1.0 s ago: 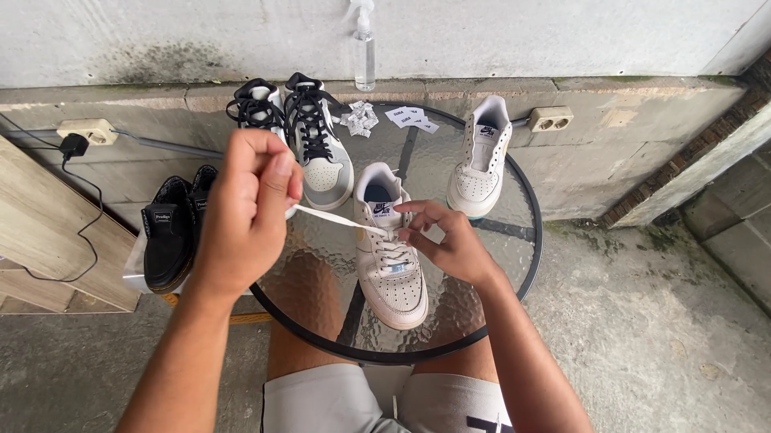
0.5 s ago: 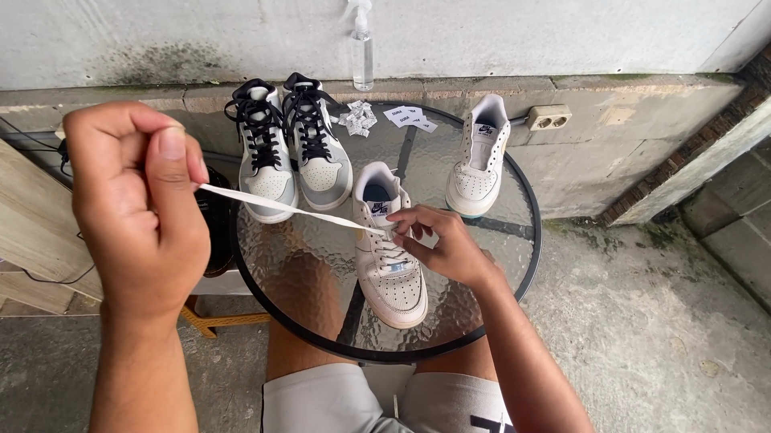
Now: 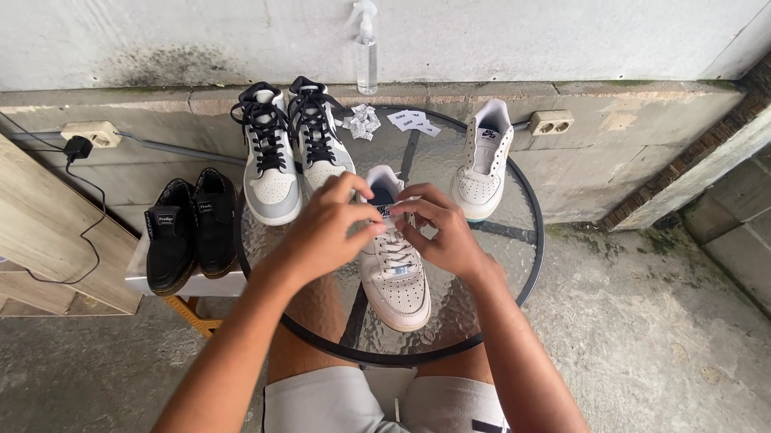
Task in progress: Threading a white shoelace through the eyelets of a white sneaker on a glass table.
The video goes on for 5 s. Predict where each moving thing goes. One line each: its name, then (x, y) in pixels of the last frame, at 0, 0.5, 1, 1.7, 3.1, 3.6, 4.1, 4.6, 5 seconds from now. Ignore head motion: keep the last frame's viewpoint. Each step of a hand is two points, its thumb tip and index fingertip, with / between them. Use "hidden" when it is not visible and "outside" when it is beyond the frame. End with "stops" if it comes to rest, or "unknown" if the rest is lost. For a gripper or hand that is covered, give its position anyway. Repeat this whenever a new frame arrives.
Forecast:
left hand: (374, 226)/(377, 225) (389, 240)/(378, 234) (370, 238)/(369, 239) (379, 242)/(376, 235) (375, 239)/(376, 236) (377, 239)/(378, 237) (379, 244)/(377, 230) (379, 237)/(377, 231) (364, 235)/(373, 236)
right hand: (399, 221)/(389, 210) (396, 218)/(386, 201) (394, 215)/(390, 204) (393, 255)/(406, 219) (395, 245)/(398, 241) (395, 248)/(397, 239) (397, 242)/(401, 244) (400, 240)/(400, 244) (391, 247)/(401, 243)

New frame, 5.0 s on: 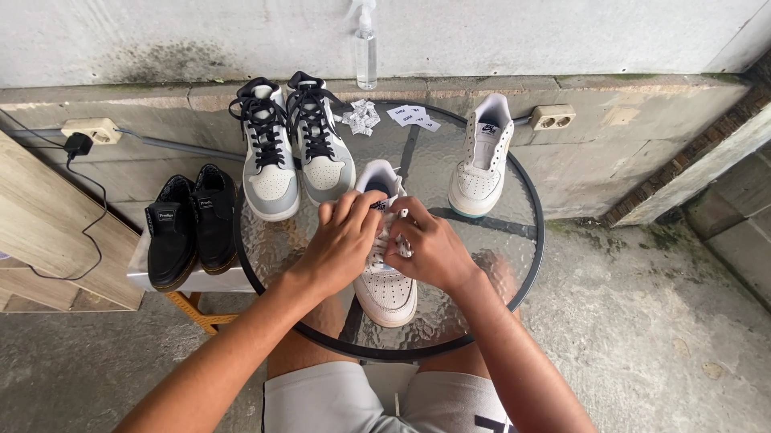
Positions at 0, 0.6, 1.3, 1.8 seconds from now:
left hand: (363, 231)/(371, 232) (365, 232)/(366, 230) (382, 235)/(379, 226) (374, 238)/(372, 234)

